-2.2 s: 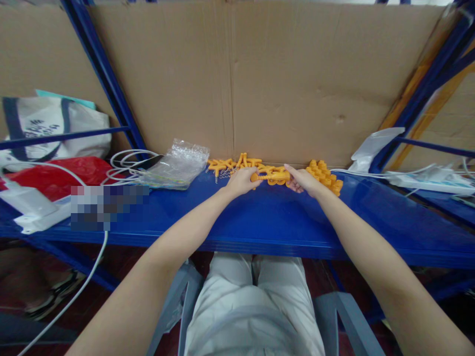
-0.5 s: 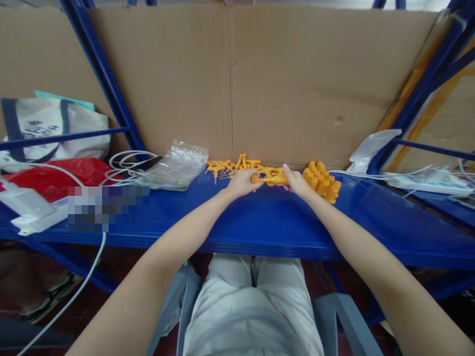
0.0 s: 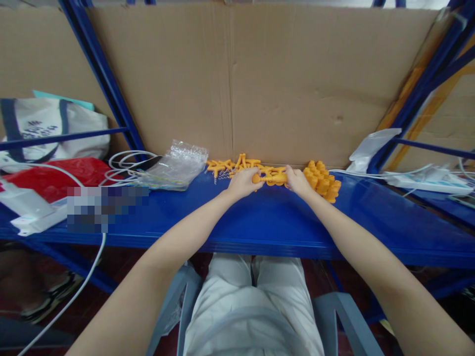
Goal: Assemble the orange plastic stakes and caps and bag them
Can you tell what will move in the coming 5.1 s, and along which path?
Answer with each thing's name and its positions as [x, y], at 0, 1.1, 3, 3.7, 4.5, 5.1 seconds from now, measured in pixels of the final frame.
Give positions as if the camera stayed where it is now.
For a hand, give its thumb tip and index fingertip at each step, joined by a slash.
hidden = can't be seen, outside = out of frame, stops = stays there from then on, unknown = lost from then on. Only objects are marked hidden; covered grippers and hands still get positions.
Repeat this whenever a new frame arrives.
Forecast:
orange T-handled stake: [263, 179] [272, 162] [281, 169] stops
orange plastic cap: hidden [291, 164] [286, 180] hidden hidden hidden
left hand: [261, 182]/[260, 177] [255, 180]/[255, 164] [261, 188]/[263, 184] [263, 177]/[265, 178] [261, 165]/[261, 166] [261, 149]/[262, 153]

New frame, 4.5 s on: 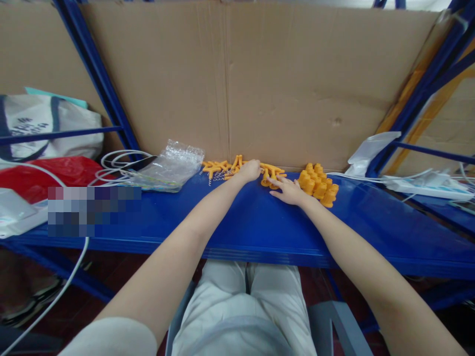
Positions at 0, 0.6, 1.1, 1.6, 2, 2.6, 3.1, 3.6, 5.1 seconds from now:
orange T-handled stake: hidden [252, 180] [253, 184] [248, 187] [244, 186] [241, 190] [243, 190] [248, 187] [250, 195]
left hand: [258, 167]/[258, 168] [258, 151]/[259, 155] [259, 163]/[259, 167] [258, 176]/[263, 177] [254, 181]/[261, 180] [254, 180]/[257, 179] [249, 177]/[254, 179] [253, 186]/[254, 189] [244, 197]/[243, 197]
right hand: [269, 191]/[265, 178] [269, 191]/[265, 177] [269, 191]/[265, 177] [274, 184]/[274, 178] [275, 184]/[275, 179] [276, 185]/[275, 179] [296, 170]/[294, 171] [297, 181]/[302, 175] [273, 189]/[279, 191]

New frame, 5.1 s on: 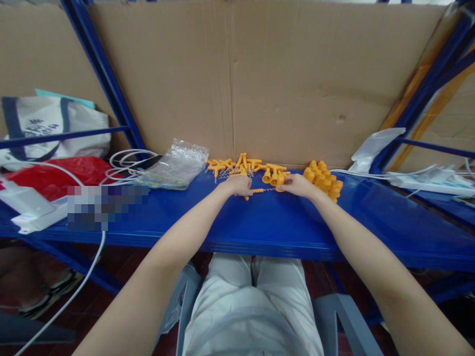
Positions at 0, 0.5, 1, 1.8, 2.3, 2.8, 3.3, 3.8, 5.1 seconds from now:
orange T-handled stake: [255, 192] [257, 182] [258, 181] [262, 174] stops
orange plastic cap: [281, 182] [289, 177] [287, 176] [282, 174] [281, 174] [280, 173] [280, 175] [280, 176] [276, 173]
left hand: [249, 194]/[247, 194] [252, 185]/[250, 184] [252, 184]/[251, 181] [257, 181]/[259, 169] [255, 180]/[258, 171] [254, 179]/[256, 170] stops
right hand: [278, 186]/[283, 188] [291, 181]/[289, 175] [288, 181]/[287, 174] [282, 179]/[279, 173] [280, 179]/[276, 173] [281, 177]/[279, 169] [280, 168]/[282, 173] [281, 165]/[286, 181] [280, 170]/[280, 171]

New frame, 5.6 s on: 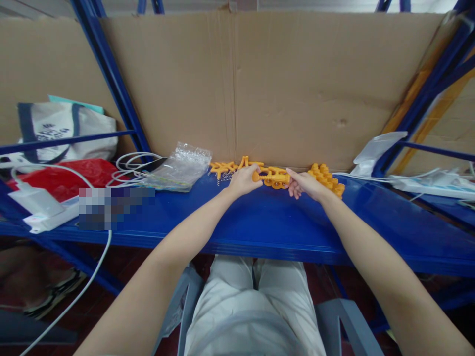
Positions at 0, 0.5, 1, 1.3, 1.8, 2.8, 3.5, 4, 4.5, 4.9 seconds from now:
orange T-handled stake: [263, 177] [263, 177] [263, 177] [264, 178] [261, 176] [277, 163] [282, 170] stops
orange plastic cap: [282, 178] [282, 178] [281, 178] [283, 178] [279, 176] [295, 164] [284, 181] [280, 183] stops
left hand: [258, 181]/[258, 172] [258, 182]/[259, 173] [258, 182]/[259, 173] [259, 181]/[260, 173] [256, 181]/[257, 172] [259, 180]/[261, 167] [263, 188]/[267, 178] [262, 188]/[266, 179] [265, 192]/[266, 180] [265, 192]/[265, 180]
right hand: [283, 165]/[287, 187] [285, 164]/[281, 186] [282, 166]/[286, 187] [284, 165]/[283, 187] [281, 170]/[277, 179] [288, 167]/[292, 160] [282, 183]/[275, 175] [278, 191]/[273, 179] [282, 180]/[284, 177] [283, 188]/[280, 179]

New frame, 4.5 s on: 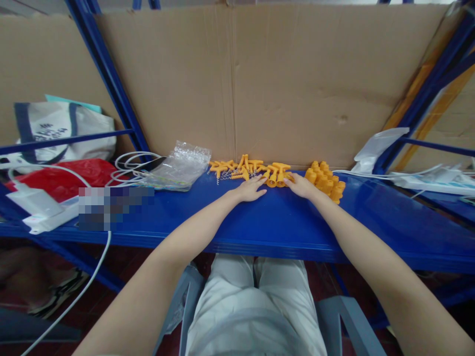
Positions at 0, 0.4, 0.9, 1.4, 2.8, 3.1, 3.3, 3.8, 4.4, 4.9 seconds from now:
clear plastic bag with colorful header: [179, 166] [179, 166] [179, 166] [179, 167] [250, 160] [254, 177] [251, 179] [239, 177] stops
left hand: [265, 190]/[266, 179] [265, 190]/[265, 179] [263, 191]/[264, 179] [219, 168]/[214, 160] [242, 176]/[252, 177] [234, 187]/[241, 193] [234, 191]/[236, 193] [259, 186]/[271, 178] [259, 188]/[267, 187] [259, 188]/[266, 187]
right hand: [283, 178]/[284, 175] [283, 187]/[280, 177] [283, 187]/[280, 177] [283, 187]/[281, 177] [283, 187]/[282, 177] [280, 185]/[276, 177] [281, 185]/[274, 178] [279, 185]/[274, 178] [275, 186]/[273, 179] [281, 180]/[278, 173]

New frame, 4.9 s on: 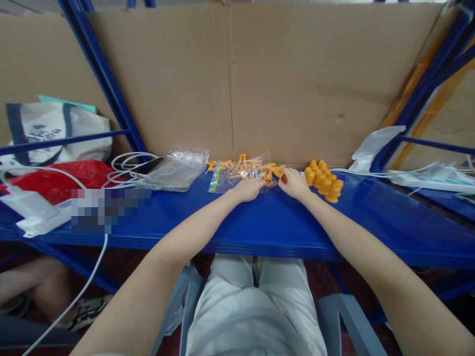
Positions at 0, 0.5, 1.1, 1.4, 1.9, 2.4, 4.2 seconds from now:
orange T-handled stake: [275, 169] [277, 158] [267, 175] [263, 178] [253, 183] [254, 181] [244, 186]
orange plastic cap: [284, 177] [296, 160] [283, 173] [277, 177] [272, 180] [272, 180] [264, 185]
clear plastic bag with colorful header: [240, 174] [237, 177] [234, 177] [238, 182] [244, 182] [245, 181] [266, 183]
left hand: [257, 187]/[264, 187] [255, 186]/[259, 190] [257, 180]/[260, 185] [265, 185]/[269, 190] [225, 169]/[221, 167] [217, 180]/[218, 182] unknown
right hand: [280, 179]/[277, 172] [292, 161]/[288, 154] [280, 172]/[282, 169] [273, 178]/[276, 174] [267, 181]/[277, 176] [269, 182]/[278, 177] [267, 194]/[267, 185]

